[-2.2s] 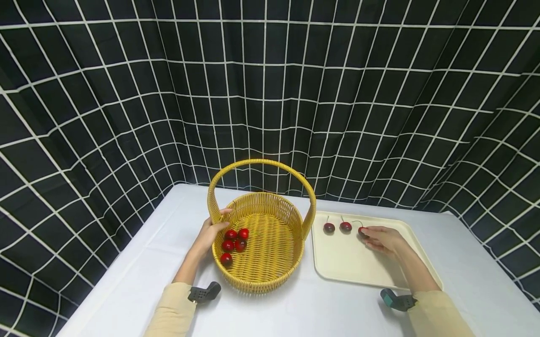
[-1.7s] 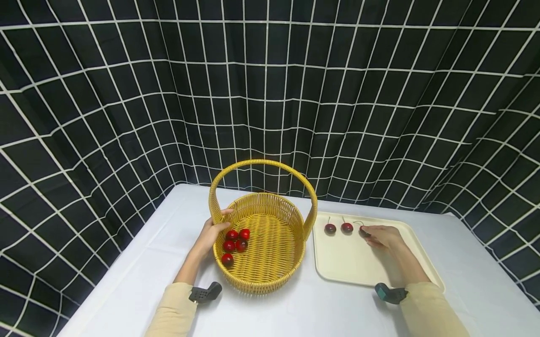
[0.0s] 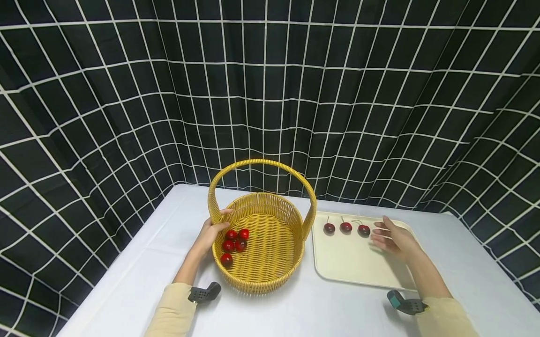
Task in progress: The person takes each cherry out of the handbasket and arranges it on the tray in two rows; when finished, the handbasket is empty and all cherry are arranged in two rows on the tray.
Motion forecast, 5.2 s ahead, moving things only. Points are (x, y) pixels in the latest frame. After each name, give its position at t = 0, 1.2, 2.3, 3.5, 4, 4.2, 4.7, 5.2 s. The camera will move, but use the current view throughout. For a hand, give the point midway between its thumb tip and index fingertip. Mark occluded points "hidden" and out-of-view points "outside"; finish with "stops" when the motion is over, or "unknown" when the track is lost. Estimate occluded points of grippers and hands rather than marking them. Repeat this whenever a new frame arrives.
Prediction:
right hand: (382, 223) (352, 240) (292, 238) (248, 241) (235, 248) (232, 252) (232, 263) (235, 260)

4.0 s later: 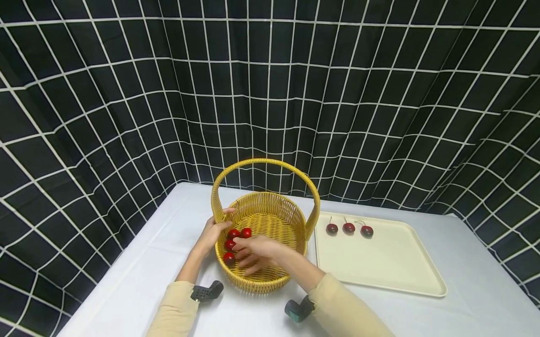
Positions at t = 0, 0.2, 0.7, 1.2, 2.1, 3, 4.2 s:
dark red cherry: (229, 258) (229, 258) (231, 260) (235, 258) (267, 245) (301, 254) (365, 248)
right hand: (238, 247) (235, 251) (234, 262) (238, 259) (270, 245) (306, 254) (370, 247)

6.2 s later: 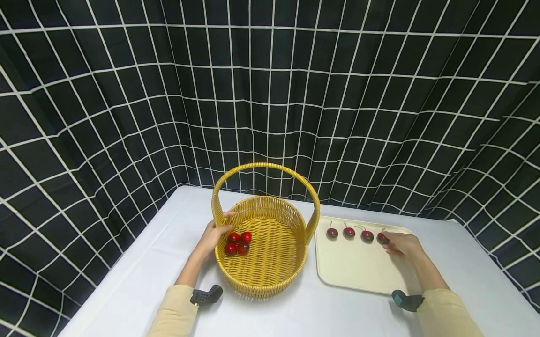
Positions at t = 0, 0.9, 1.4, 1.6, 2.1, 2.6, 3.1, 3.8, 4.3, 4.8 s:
right hand: (393, 236) (404, 235) (412, 235) (402, 234) (385, 235) (365, 240) (345, 244) (310, 241) (286, 236) (266, 234)

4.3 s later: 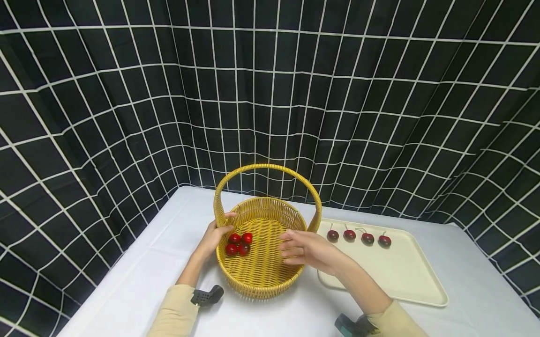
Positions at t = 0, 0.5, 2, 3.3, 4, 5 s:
dark red cherry: (244, 250) (244, 250) (242, 257) (244, 261) (253, 245) (300, 245)
right hand: (287, 238) (267, 235) (246, 249) (248, 263) (257, 246) (305, 245)

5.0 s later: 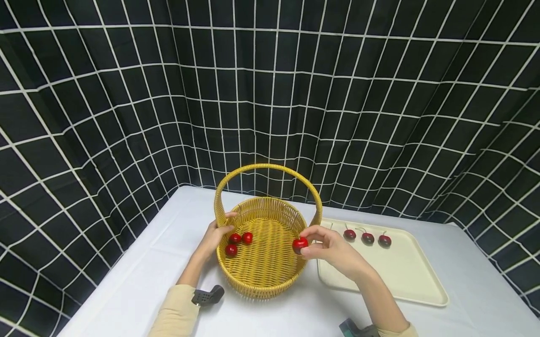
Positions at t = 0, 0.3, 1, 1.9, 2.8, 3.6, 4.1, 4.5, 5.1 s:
dark red cherry: (300, 245) (316, 240) (341, 226) (335, 247) (336, 255) stops
right hand: (306, 245) (322, 240) (346, 226) (342, 247) (343, 254) stops

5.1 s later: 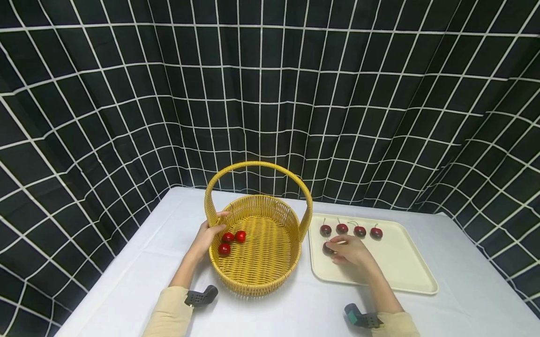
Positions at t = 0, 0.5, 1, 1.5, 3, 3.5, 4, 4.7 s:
right hand: (335, 246) (337, 247) (336, 247) (336, 247) (339, 242) (339, 242) (339, 242) (354, 224)

